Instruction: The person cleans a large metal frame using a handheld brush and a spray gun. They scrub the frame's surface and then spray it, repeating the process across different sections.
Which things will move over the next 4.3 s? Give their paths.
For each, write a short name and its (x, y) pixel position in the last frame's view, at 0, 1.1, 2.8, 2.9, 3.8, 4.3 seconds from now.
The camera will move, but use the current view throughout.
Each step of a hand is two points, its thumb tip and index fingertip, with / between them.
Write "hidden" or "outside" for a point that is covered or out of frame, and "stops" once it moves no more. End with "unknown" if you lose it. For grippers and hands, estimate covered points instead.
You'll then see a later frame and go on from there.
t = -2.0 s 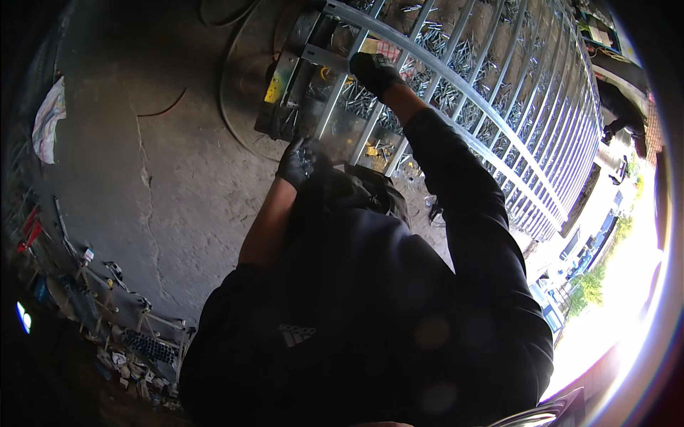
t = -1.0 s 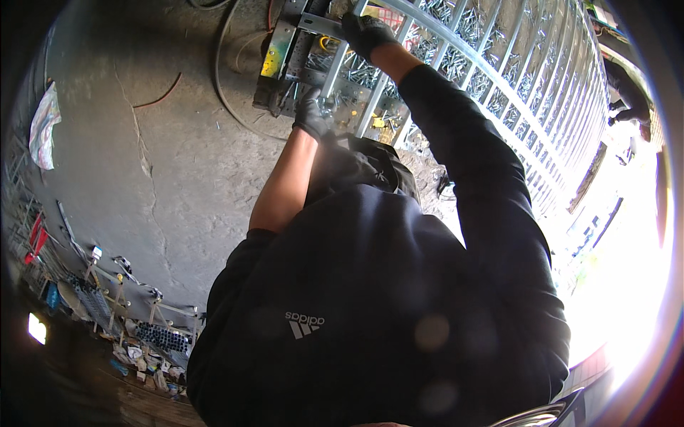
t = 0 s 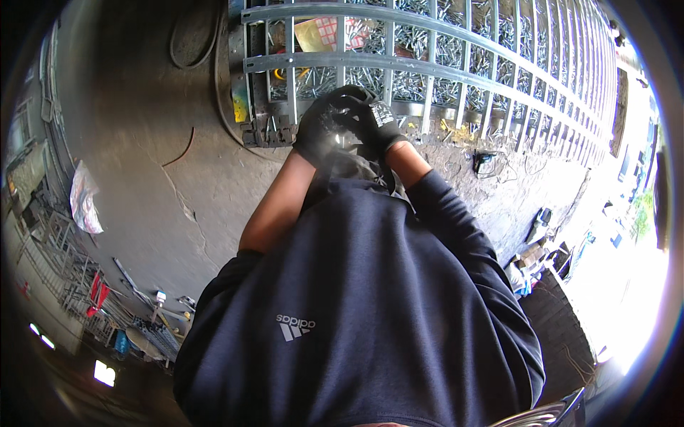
handful of small metal screws: (338, 122) (319, 153) hidden hidden (382, 140) hidden
small silver screw: hidden (353, 53) (340, 59) stops
left hand: (347, 112)/(357, 92) (319, 134)/(326, 132) (375, 108)/(391, 100) (381, 106)/(400, 101) (365, 116)/(374, 125) (363, 138)/(371, 142)
right hand: (338, 115)/(336, 102) (363, 54)/(367, 50) (383, 129)/(382, 108) (388, 133)/(388, 111) (394, 61)/(397, 60) (392, 63)/(394, 61)

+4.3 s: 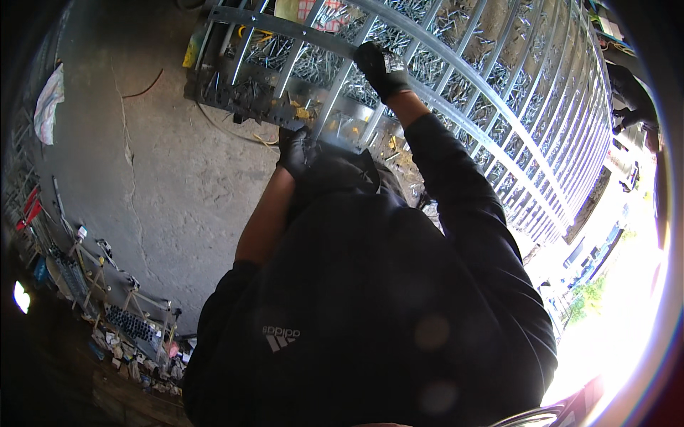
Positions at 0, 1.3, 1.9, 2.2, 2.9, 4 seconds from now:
small silver screw: hidden hidden (419, 77) (396, 71) hidden (398, 76)
left hand: (303, 128)/(309, 135) (369, 137)/(377, 128) (344, 117)/(350, 130) (348, 130)/(353, 133) (357, 130)/(358, 137) (369, 114)/(376, 125)
right hand: (359, 57)/(363, 57) (356, 139)/(350, 131) (408, 81)/(408, 79) (396, 73)/(393, 68) (394, 64)/(389, 62) (380, 125)/(375, 116)

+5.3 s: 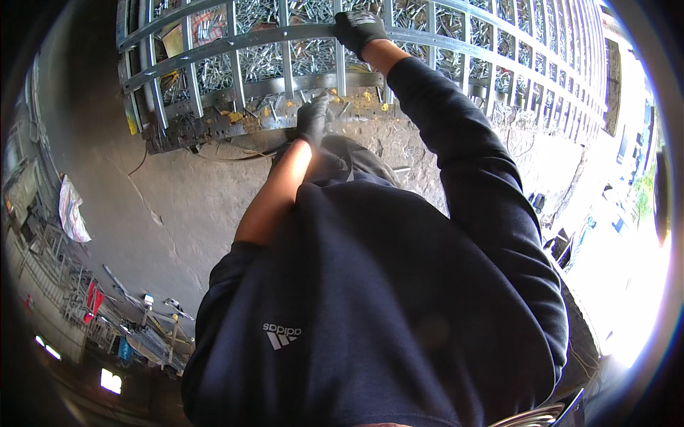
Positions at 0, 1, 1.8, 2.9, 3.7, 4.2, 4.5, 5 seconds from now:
small silver screw: hidden hidden (375, 30) (385, 30) (333, 30) (333, 30) (333, 30) hidden
small silver screw: hidden hidden hidden hidden hidden (450, 36) (431, 36) hidden
left hand: (325, 95)/(332, 105) (392, 137)/(398, 144) (373, 104)/(380, 114) (377, 95)/(384, 101) (449, 109)/(437, 93) (411, 102)/(412, 105) (413, 92)/(410, 92) (408, 102)/(409, 99)
right hand: (335, 26)/(343, 26) (404, 157)/(399, 149) (378, 31)/(379, 31) (390, 34)/(393, 33) (457, 105)/(450, 104) (436, 34)/(436, 34) (426, 35)/(419, 33) (422, 33)/(416, 31)

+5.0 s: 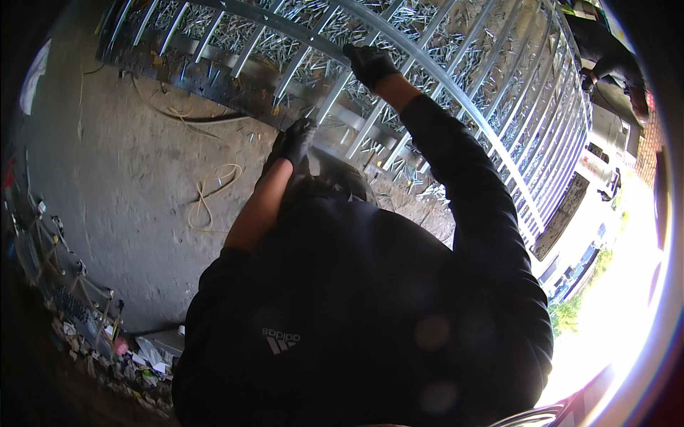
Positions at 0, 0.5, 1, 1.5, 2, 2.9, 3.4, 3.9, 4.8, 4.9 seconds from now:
handful of small metal screws: hidden hidden (307, 141) (360, 157) (352, 160) hidden hidden (344, 163) hidden hidden
small silver screw: hidden hidden hidden hidden (399, 124) (384, 76) hidden hidden (389, 86) (389, 86)
left hand: (312, 124)/(314, 121) (319, 112)/(318, 110) (302, 111)/(320, 115) (361, 124)/(379, 129) (353, 131)/(358, 137) (344, 150)/(339, 161) (354, 132)/(352, 142) (336, 133)/(356, 139) (371, 157)/(371, 167) (372, 159)/(371, 168)
right hand: (348, 54)/(347, 53) (340, 65)/(342, 61) (335, 52)/(336, 49) (369, 163)/(366, 146) (394, 127)/(395, 120) (387, 78)/(385, 76) (387, 75)/(386, 77) (380, 82)/(388, 69) (422, 114)/(421, 110) (422, 111)/(421, 106)

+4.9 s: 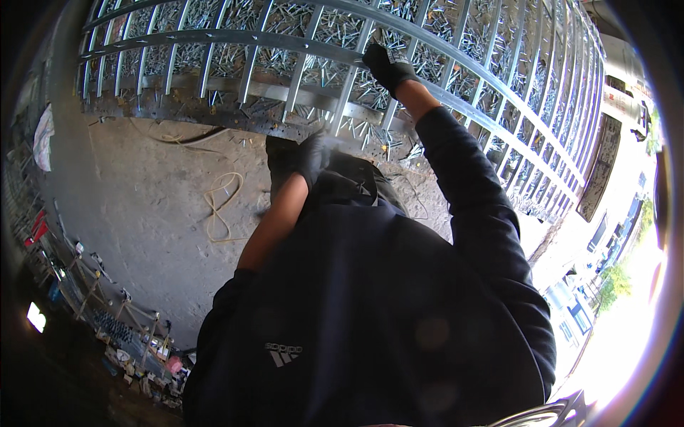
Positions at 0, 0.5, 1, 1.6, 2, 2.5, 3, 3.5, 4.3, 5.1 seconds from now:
handful of small metal screws: hidden hidden hidden (322, 161) (332, 174) hidden hidden hidden hidden (369, 153)
small silver screw: (362, 57) (357, 54) (360, 59) (364, 65) (367, 70) hidden hidden hidden hidden hidden
small silver screw: hidden hidden hidden hidden hidden (408, 188) (406, 126) (402, 80) (404, 75) (407, 77)
left hand: (324, 130)/(326, 139) (335, 132)/(337, 134) (336, 118)/(338, 122) (307, 129)/(325, 131) (325, 141)/(348, 142) (386, 179)/(389, 197) (449, 190)/(454, 188) (365, 144)/(370, 148) (371, 129)/(375, 125) (353, 127)/(376, 132)
right hand: (368, 60)/(370, 56) (361, 60)/(367, 58) (356, 53)/(361, 52) (346, 60)/(343, 57) (350, 161)/(347, 143) (400, 201)/(401, 188) (433, 180)/(425, 177) (399, 90)/(396, 86) (403, 79)/(409, 85) (400, 84)/(403, 72)

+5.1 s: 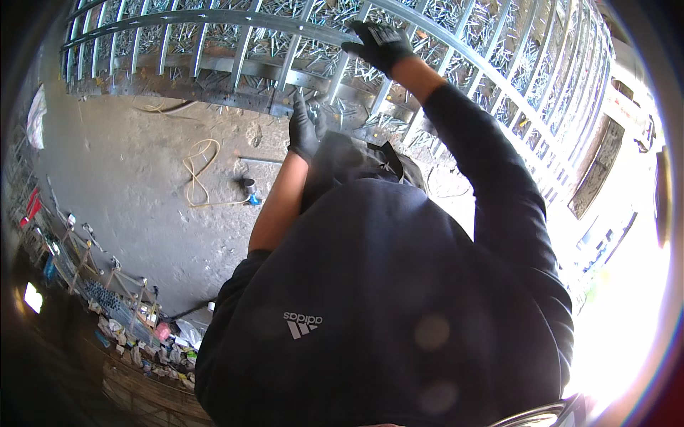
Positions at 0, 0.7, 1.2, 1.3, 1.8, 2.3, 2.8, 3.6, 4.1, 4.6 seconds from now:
handful of small metal screws: (316, 122) (402, 142) hidden hidden hidden hidden (385, 133) (427, 146) hidden hidden
small silver screw: hidden (416, 122) (398, 56) (398, 54) (394, 57) (397, 60) stops
small silver screw: hidden hidden hidden hidden hidden hidden hidden (435, 123) (428, 70) (429, 77)
left hand: (298, 96)/(327, 101) (404, 119)/(407, 129) (362, 116)/(368, 119) (361, 113)/(366, 119) (372, 104)/(372, 112) (371, 108)/(371, 112) (364, 111)/(389, 106) (423, 124)/(430, 131) (379, 123)/(383, 125) (398, 124)/(394, 123)
right hand: (348, 50)/(356, 38) (412, 126)/(410, 121) (401, 57)/(396, 57) (401, 53)/(396, 55) (402, 62)/(404, 61) (397, 61)/(402, 59) (412, 97)/(402, 90) (438, 129)/(433, 125) (431, 72)/(429, 73) (435, 82)/(436, 84)

